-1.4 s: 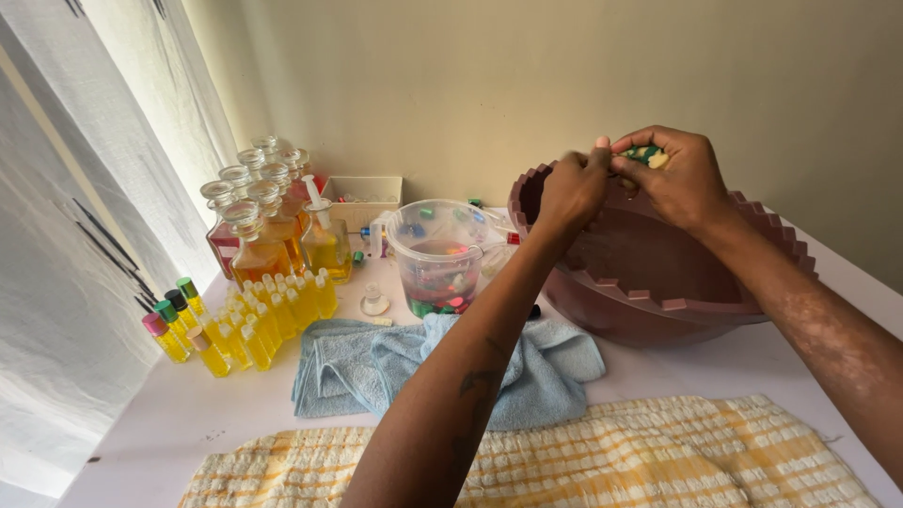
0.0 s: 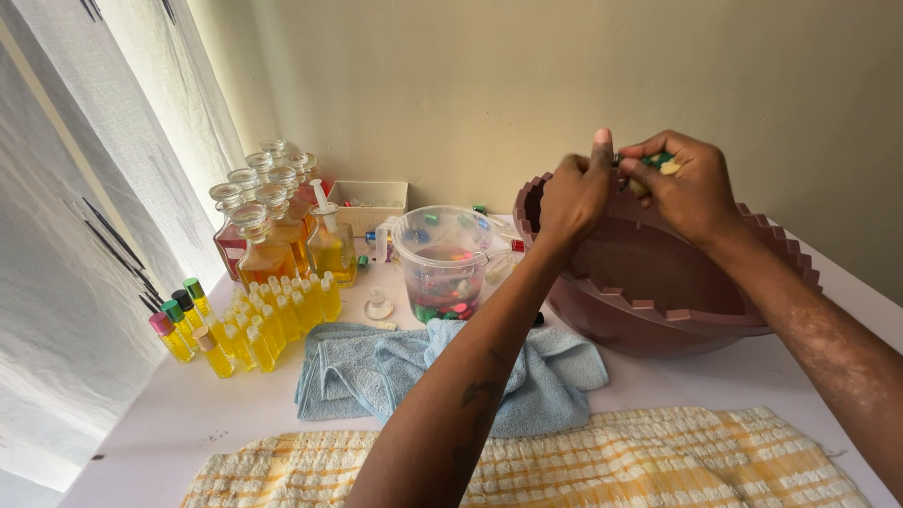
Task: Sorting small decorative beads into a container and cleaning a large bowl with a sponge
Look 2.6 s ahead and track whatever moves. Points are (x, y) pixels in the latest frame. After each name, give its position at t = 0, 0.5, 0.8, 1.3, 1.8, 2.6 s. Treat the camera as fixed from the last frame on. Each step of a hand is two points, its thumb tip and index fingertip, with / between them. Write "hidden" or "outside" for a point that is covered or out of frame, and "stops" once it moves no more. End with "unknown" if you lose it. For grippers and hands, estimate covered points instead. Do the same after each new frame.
green and yellow sponge: (656, 168) (657, 167) (654, 168) (653, 166) (642, 168) (639, 180)
small black-capped bottle: (617, 162) (622, 170) (609, 166) (602, 165) (594, 166) (601, 151)
left hand: (608, 127)/(600, 170) (615, 148)/(618, 176) (597, 144)/(613, 185) (621, 157)/(616, 165) (618, 165)/(610, 157) (607, 155)/(598, 132)
right hand: (623, 163)/(624, 155) (627, 156)/(627, 153) (614, 166)/(620, 157) (617, 166)/(629, 148) (614, 183)/(615, 143) (624, 157)/(620, 152)

